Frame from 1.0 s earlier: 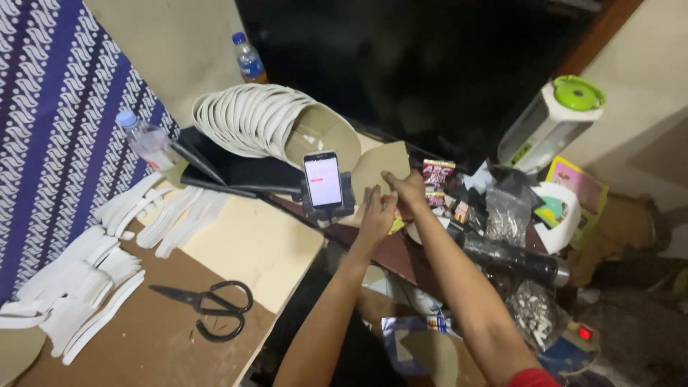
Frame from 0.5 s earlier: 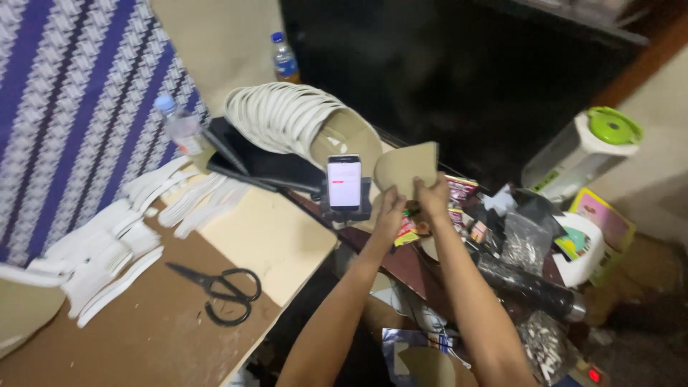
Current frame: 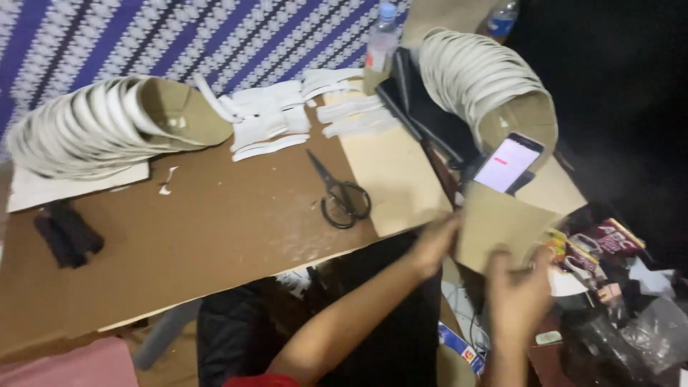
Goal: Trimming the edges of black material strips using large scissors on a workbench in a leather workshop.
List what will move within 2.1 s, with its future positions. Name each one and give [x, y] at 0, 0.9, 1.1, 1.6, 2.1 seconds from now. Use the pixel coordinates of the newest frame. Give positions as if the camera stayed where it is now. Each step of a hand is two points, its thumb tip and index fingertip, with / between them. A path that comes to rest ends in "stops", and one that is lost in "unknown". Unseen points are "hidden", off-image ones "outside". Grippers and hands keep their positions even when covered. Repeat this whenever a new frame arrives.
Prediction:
tan cardboard sheet: [503, 228] [406, 171] [402, 178] stops
small plastic tub of amber glue: hidden [328, 227] [330, 225] [348, 210] [312, 202]
left hand: [459, 219]/[463, 224] [294, 218]/[333, 217] [300, 210]/[334, 209] [324, 197]/[346, 189] [294, 191]/[295, 199]
right hand: [508, 253]/[531, 239] [423, 184]/[437, 183] [411, 188]/[434, 176] [340, 235]/[359, 186] [344, 225]/[358, 199]

